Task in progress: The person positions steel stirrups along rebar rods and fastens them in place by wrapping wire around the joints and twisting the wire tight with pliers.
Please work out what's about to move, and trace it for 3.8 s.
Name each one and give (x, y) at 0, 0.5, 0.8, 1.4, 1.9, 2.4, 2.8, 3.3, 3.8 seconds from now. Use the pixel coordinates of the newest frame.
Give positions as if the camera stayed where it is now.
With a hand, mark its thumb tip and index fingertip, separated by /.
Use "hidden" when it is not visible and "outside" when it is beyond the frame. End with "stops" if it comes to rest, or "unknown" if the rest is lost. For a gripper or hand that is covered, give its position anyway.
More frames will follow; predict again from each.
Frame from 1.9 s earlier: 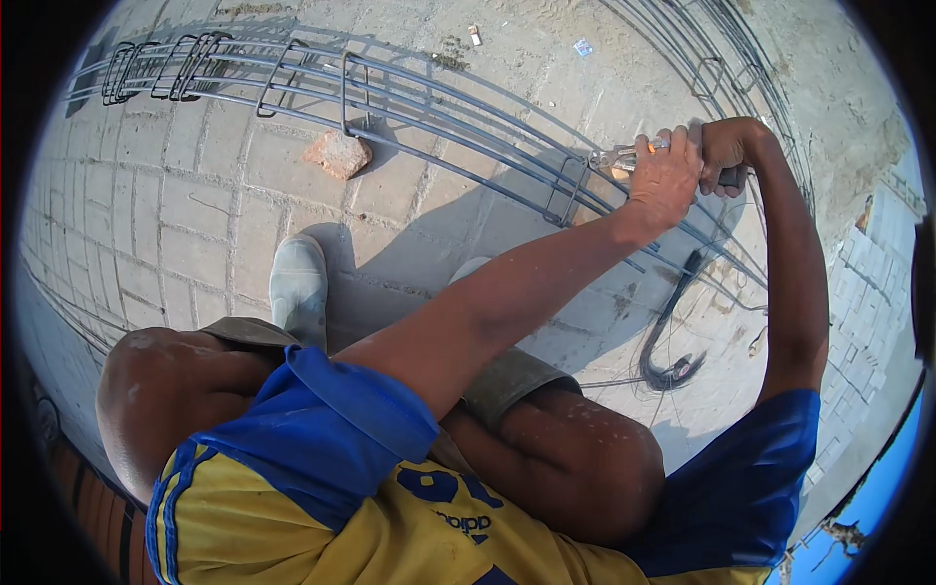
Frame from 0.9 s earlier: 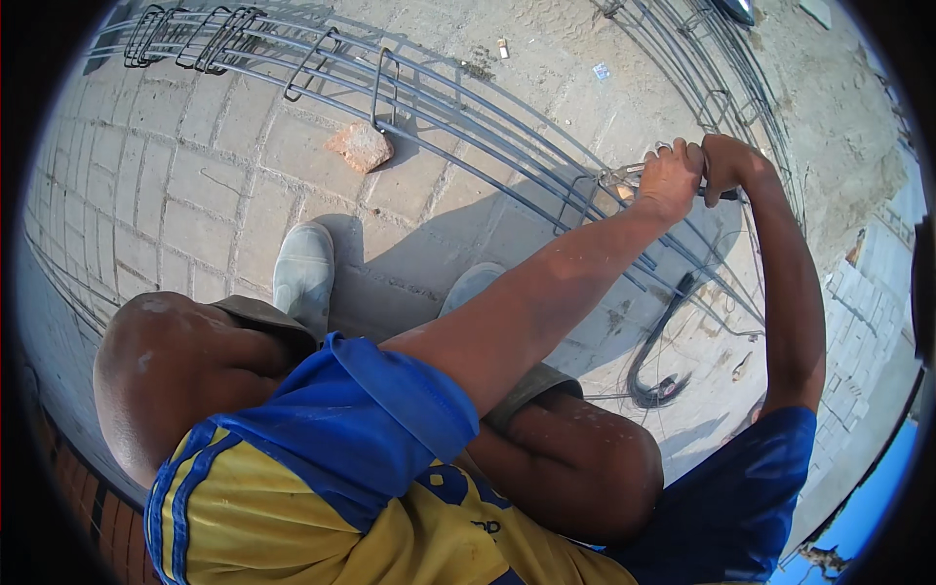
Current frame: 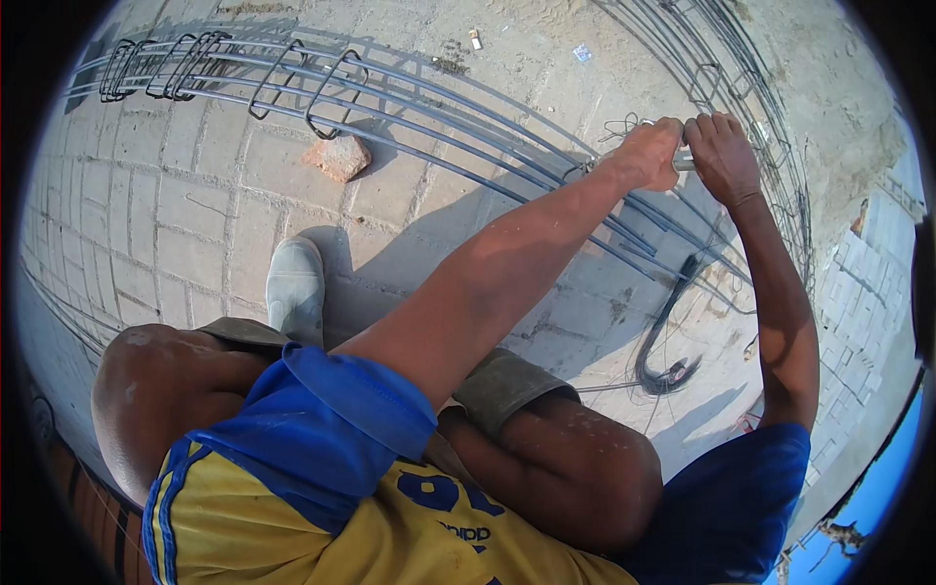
pliers with orange and black handles: (673, 161) (676, 168) (654, 154) (670, 158) (666, 168) (655, 163) (631, 200) (542, 307) (567, 299)
piece of thin tie wire: (629, 127) hidden hidden hidden hidden (597, 116) (672, 158) (616, 86) (611, 94)
left hand: (669, 163)/(673, 136) (674, 185)/(666, 139) (678, 161)/(659, 131) (661, 175)/(654, 155) (670, 201)/(670, 171) (599, 104)/(553, 81) (694, 155)/(671, 152) (624, 87)/(611, 111) (608, 98)/(606, 129)
right hand: (701, 141)/(694, 129) (706, 179)/(701, 155) (698, 145)/(693, 131) (698, 162)/(691, 142) (689, 170)/(692, 147) (674, 206)/(673, 199) (643, 249)/(659, 226) (541, 356)/(544, 306) (568, 326)/(583, 309)

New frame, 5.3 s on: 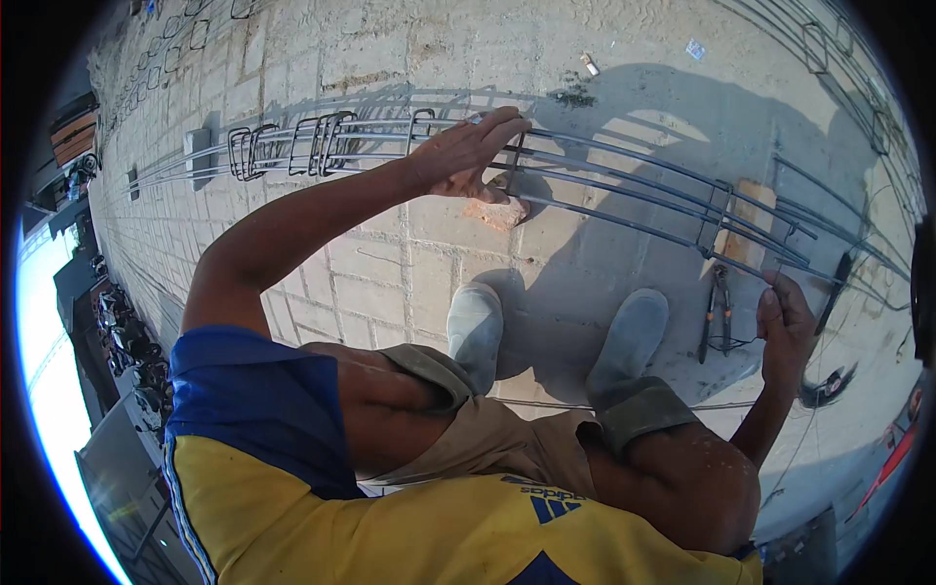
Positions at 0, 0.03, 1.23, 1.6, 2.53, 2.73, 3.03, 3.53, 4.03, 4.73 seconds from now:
piece of thin tie wire: hidden hidden (623, 294) (637, 267) (580, 239) (574, 231) (570, 242) (543, 257) (557, 227) (571, 209)
square steel stirrup: (513, 155) (517, 152) (529, 159) (582, 173) stops
long rebar rod cage: (563, 168) (567, 167) (545, 174) stops
left hand: (509, 207)/(537, 118) (512, 208)/(539, 117) (507, 198)/(541, 112) (574, 200)/(591, 115) (577, 197)/(568, 186) (575, 205)/(572, 185) (569, 230)/(568, 212) (545, 187)/(554, 205) (553, 182)/(547, 175) (582, 194)/(568, 178)
right hand: (775, 287)/(771, 271) (771, 288)/(767, 272) (624, 334)/(619, 321) (626, 301)/(623, 285) (584, 272)/(579, 264) (581, 264)/(576, 248) (580, 255)/(581, 245) (550, 276)/(542, 265) (560, 253)/(550, 247) (576, 220)/(566, 210)

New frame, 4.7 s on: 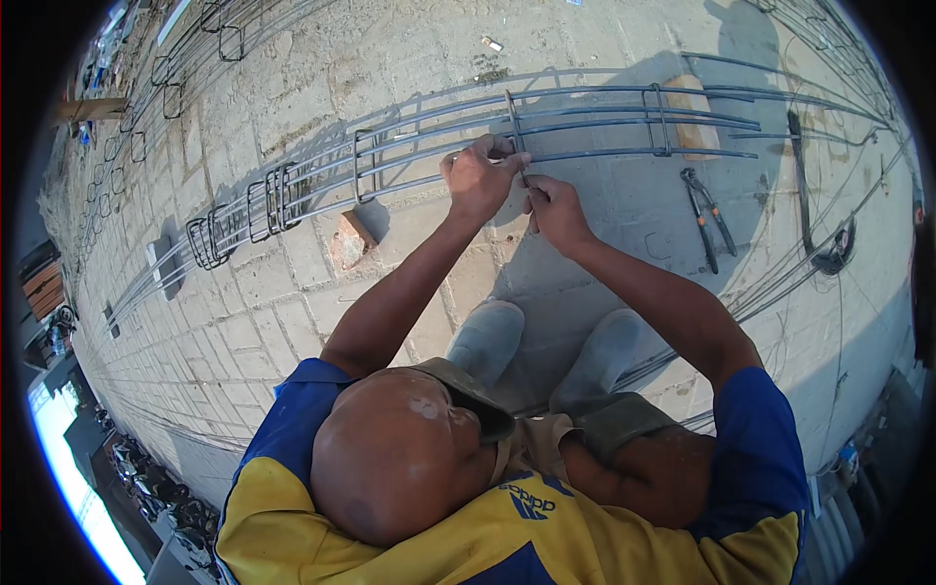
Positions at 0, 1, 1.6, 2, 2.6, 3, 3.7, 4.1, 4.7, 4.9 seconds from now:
pliers with orange and black handles: (706, 214) (706, 214) (706, 214) (706, 214) (706, 214) (706, 214) (706, 214) (705, 214) (586, 179) (573, 188)
piece of thin tie wire: (524, 175) (538, 151) (542, 164) (546, 176) (529, 195) (528, 183) (552, 249) stops
square steel stirrup: (515, 126) (520, 122) (517, 124) (522, 124) (524, 141) (524, 141) (519, 134) (533, 152) stops
left hand: (527, 155)/(509, 150) (530, 158)/(518, 153) (531, 156)/(514, 153) (540, 155)/(522, 151) (523, 187)/(528, 178) (527, 184)/(532, 177) (526, 195)/(535, 141) (536, 174)/(533, 105) unknown
right hand: (533, 186)/(520, 182) (558, 136)/(560, 134) (560, 179)/(557, 169) (562, 191)/(567, 171) (533, 210)/(539, 212) (554, 161)/(567, 161) (699, 238)/(730, 205) (722, 247)/(724, 226) (664, 201)/(650, 169) (649, 208)/(635, 172)

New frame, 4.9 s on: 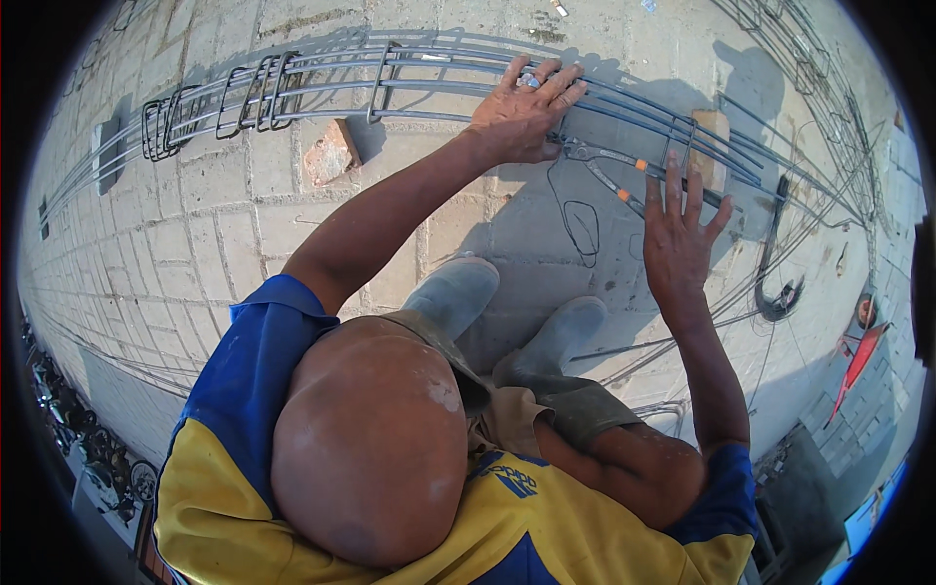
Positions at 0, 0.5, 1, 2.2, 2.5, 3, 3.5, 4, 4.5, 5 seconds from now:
pliers with orange and black handles: (624, 173) (619, 173) (615, 176) (598, 198) (611, 185) (585, 214) (605, 237) (601, 230) (588, 235) (582, 226)
piece of thin tie wire: (576, 222) (576, 222) (581, 203) (555, 218) (584, 202) (602, 197) (598, 258) (616, 239) (597, 240) (578, 241)
square steel stirrup: (560, 123) hidden hidden (552, 116) (559, 118) (564, 117) (568, 100) stops
left hand: (553, 141)/(583, 82) (553, 144)/(583, 81) (549, 146)/(581, 84) (531, 163)/(590, 88) (549, 142)/(585, 85) (547, 146)/(590, 83) (586, 219)/(584, 213) (588, 221)/(589, 216) (572, 217)/(581, 210) (564, 206)/(573, 200)
right hand: (657, 212)/(655, 176) (650, 210)/(649, 181) (656, 213)/(648, 186) (613, 251)/(621, 230) (640, 225)/(644, 193) (593, 255)/(569, 257) (579, 270)/(587, 263) (573, 269)/(583, 266) (563, 275)/(572, 264) (569, 260)/(591, 241)

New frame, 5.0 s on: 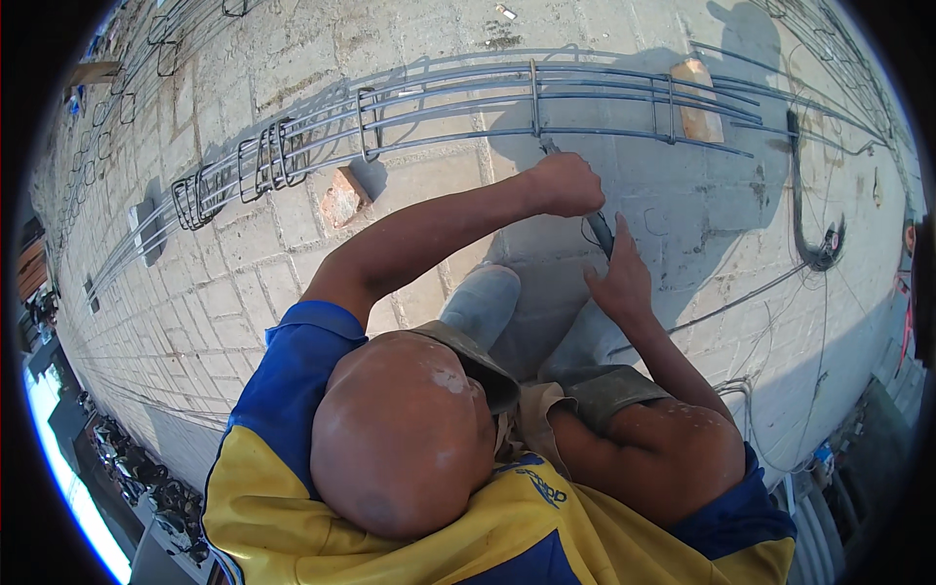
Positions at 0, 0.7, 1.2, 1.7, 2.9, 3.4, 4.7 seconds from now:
pliers with orange and black handles: (592, 216) (578, 226) (591, 225) (598, 215) hidden (591, 190) (591, 190)
piece of thin tie wire: (588, 231) (601, 210) (610, 194) hidden (544, 116) hidden hidden
left hand: (571, 201)/(578, 194) (564, 211)/(570, 192) (600, 199)/(583, 207) (595, 198)/(605, 187) (532, 84)/(555, 101) (514, 71)/(533, 34) (530, 53)/(520, 55)
right hand: (587, 253)/(606, 230) (591, 234)/(566, 254) (639, 252)/(647, 208) (629, 186)/(629, 149) (561, 160)/(548, 117) (598, 129)/(607, 89) (552, 96)/(560, 104)

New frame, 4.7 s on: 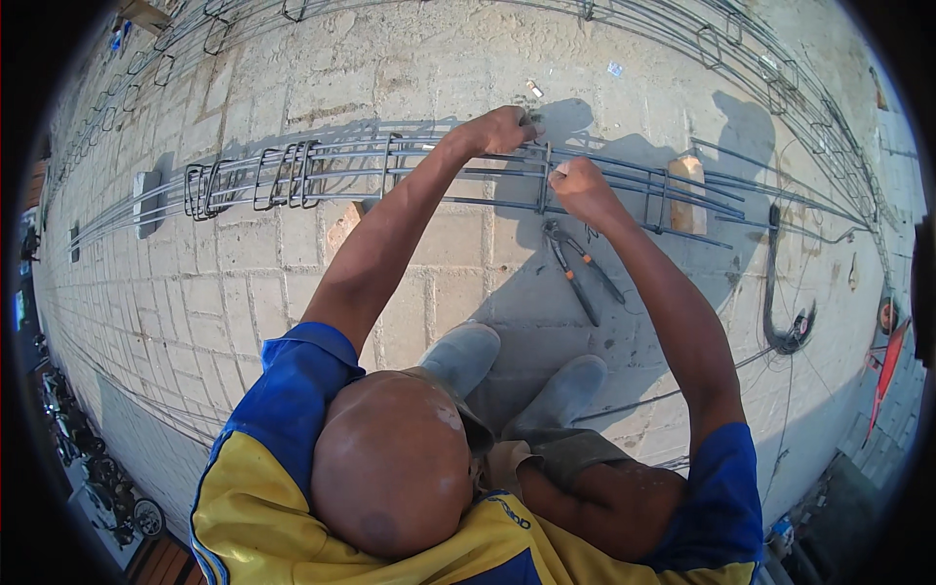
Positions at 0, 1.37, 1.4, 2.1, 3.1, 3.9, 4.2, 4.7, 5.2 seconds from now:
piece of thin tie wire: hidden (558, 139) (558, 138) (569, 149) (550, 147) (538, 138) (542, 111) (552, 123) (548, 122)
left hand: (539, 128)/(529, 128) (554, 145)/(543, 143) (553, 144)/(542, 142) (562, 131)/(548, 130) (550, 130)/(535, 129) (544, 128)/(535, 126) (549, 143)/(536, 141) stops
right hand: (552, 172)/(558, 181) (573, 132)/(573, 120) (575, 124)/(576, 110) (559, 182)/(558, 166) (552, 162)/(555, 165) (549, 134)/(555, 133) (523, 68)/(536, 61) (562, 102)/(562, 95) (540, 91)/(545, 88)

